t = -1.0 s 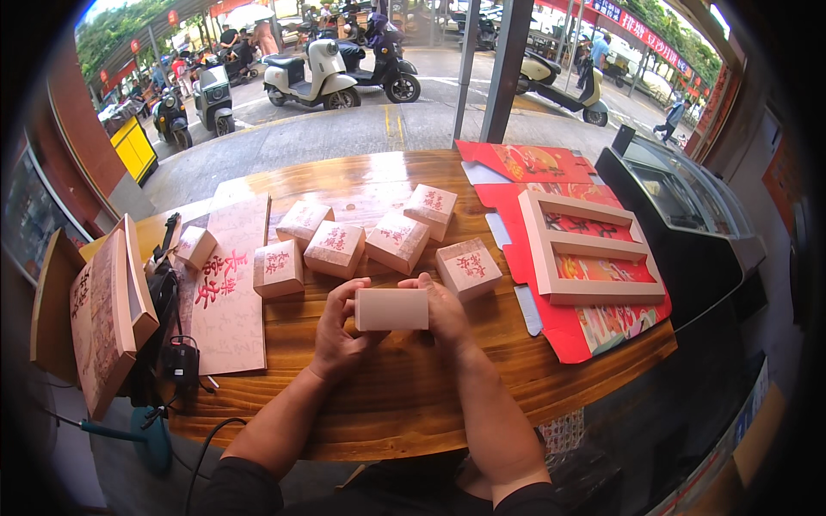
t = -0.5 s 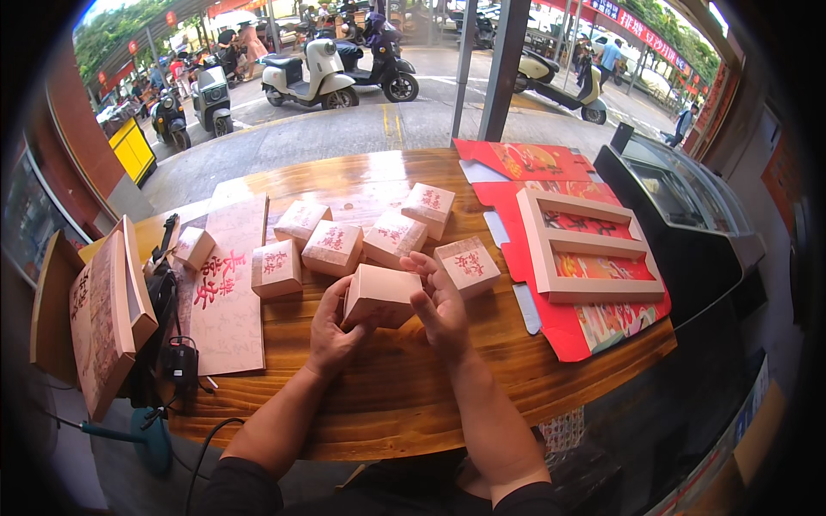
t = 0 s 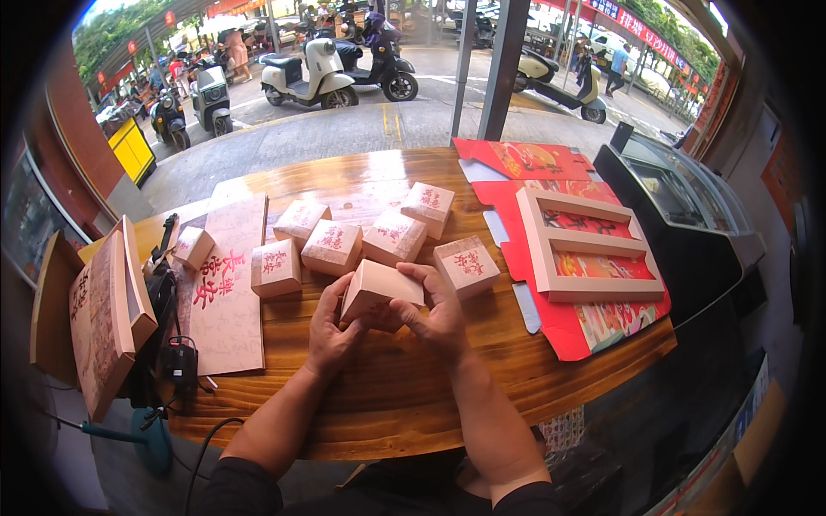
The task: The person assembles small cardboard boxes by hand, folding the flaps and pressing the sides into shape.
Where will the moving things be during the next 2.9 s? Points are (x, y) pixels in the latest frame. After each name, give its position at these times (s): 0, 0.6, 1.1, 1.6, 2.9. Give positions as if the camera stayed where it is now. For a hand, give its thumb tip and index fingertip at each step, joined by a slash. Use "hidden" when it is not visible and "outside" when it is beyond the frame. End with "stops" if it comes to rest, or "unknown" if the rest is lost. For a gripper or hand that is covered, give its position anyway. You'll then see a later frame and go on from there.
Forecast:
small pink cardboard box: (382, 294) (388, 297) (392, 295) (396, 294) (401, 294)
left hand: (371, 317)/(353, 274) (375, 322)/(364, 279) (373, 329)/(368, 282) (379, 327)/(370, 284) (380, 334)/(376, 289)
right hand: (393, 301)/(402, 267) (431, 277)/(416, 278) (445, 269)/(420, 270) (445, 270)/(420, 272) (449, 264)/(425, 266)

